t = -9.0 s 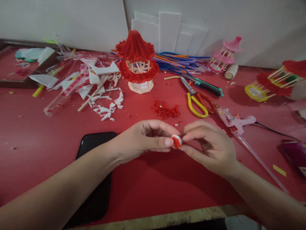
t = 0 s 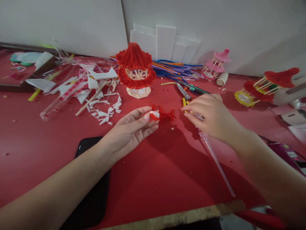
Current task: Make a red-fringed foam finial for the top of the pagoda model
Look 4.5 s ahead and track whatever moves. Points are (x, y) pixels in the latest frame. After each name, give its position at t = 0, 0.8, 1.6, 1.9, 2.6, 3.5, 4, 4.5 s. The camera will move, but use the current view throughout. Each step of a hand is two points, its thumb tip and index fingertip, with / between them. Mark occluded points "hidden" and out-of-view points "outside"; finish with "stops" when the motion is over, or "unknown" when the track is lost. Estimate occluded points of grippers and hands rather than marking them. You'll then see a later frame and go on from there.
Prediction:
small white foam finial with red fringe: (154, 116) (156, 117) (165, 129) (165, 130) (167, 132) (168, 134) stops
pink hot glue gun: (201, 127) (196, 118) stops
short red pipe cleaner piece: hidden (169, 115) (169, 127) (169, 129) (170, 133) (173, 136) stops
left hand: (149, 117)/(149, 110) (152, 118)/(151, 112) (165, 129)/(162, 122) (166, 130)/(163, 122) (169, 133)/(166, 130) (170, 139)/(163, 130) stops
right hand: (186, 114)/(182, 113) (171, 112)/(170, 114) (177, 132)/(172, 131) (177, 133)/(171, 133) (180, 135)/(171, 136) (179, 138)/(178, 138) (178, 134)/(177, 137) (178, 133)/(178, 137)

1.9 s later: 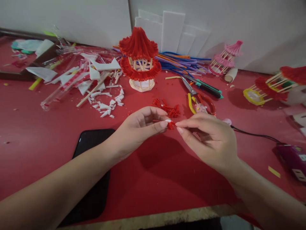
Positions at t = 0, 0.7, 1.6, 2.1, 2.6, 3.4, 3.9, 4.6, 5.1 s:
small white foam finial with red fringe: (170, 124) (171, 127) (172, 129) (175, 131) (175, 130) (177, 134) (176, 133) (176, 133) (173, 125)
short red pipe cleaner piece: (174, 124) (174, 128) (178, 131) (179, 132) (179, 131) (181, 136) (181, 133) (181, 133) (176, 125)
left hand: (170, 124)/(167, 116) (173, 128)/(170, 125) (174, 134)/(168, 124) (173, 139)/(165, 124) (174, 136)/(166, 123) (174, 140)/(164, 126) (172, 140)/(160, 125) (171, 143)/(162, 130) (171, 132)/(163, 119)
right hand: (183, 128)/(176, 128) (185, 131)/(176, 131) (184, 133)/(184, 134) (184, 129)/(183, 132) (183, 128)/(183, 132) (182, 130)/(181, 136) (187, 132)/(183, 132) (185, 130)/(183, 126) (191, 124)/(189, 120)

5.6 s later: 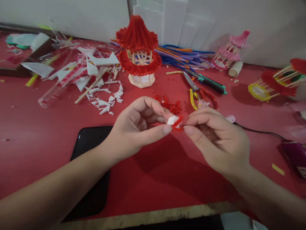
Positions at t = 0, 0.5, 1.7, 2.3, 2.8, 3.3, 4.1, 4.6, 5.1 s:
left hand: (172, 129)/(164, 117) (172, 131)/(161, 119) (175, 134)/(159, 121) (173, 127)/(162, 116) (173, 127)/(163, 116) (174, 129)/(163, 116) (173, 132)/(166, 117) (174, 129)/(172, 123) (175, 132)/(169, 126)
right hand: (187, 128)/(187, 131) (185, 129)/(187, 128) (188, 130)/(184, 126) (187, 134)/(184, 128) (186, 132)/(180, 136) (185, 134)/(183, 135) (186, 129)/(185, 127) (186, 130)/(181, 128) (184, 132)/(180, 130)

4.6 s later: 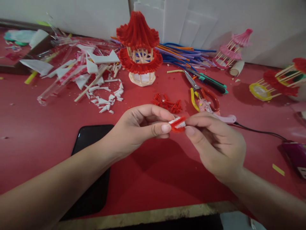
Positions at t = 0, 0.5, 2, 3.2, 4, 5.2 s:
small white foam finial with red fringe: (177, 125) (178, 126) (178, 141) (175, 133) (176, 124) (175, 125)
short red pipe cleaner piece: (179, 122) (179, 123) (179, 135) (178, 129) (182, 123) (180, 124)
left hand: (175, 128)/(173, 122) (176, 131)/(170, 125) (173, 140)/(174, 127) (173, 130)/(175, 126) (178, 136)/(180, 119) (178, 137)/(176, 123)
right hand: (187, 130)/(182, 127) (185, 131)/(181, 129) (187, 144)/(182, 143) (187, 139)/(182, 136) (184, 129)/(183, 127) (184, 129)/(182, 129)

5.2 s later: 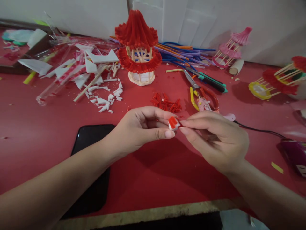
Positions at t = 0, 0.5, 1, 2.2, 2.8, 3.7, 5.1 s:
small white foam finial with red fringe: (174, 124) (174, 122) (173, 122) (171, 126) (172, 126) (173, 127) (156, 102)
short red pipe cleaner piece: (179, 123) (179, 121) (179, 122) (175, 125) (174, 124) (178, 126) (161, 101)
left hand: (176, 136)/(175, 121) (176, 135)/(172, 122) (176, 137)/(173, 121) (173, 136)/(173, 127) (177, 133)/(177, 126) (175, 135)/(176, 123) (159, 111)/(154, 97)
right hand: (183, 128)/(181, 128) (182, 127)/(183, 130) (181, 127)/(184, 129) (180, 132)/(175, 128) (180, 132)/(175, 131) (186, 128)/(184, 131) (178, 116)/(173, 113)

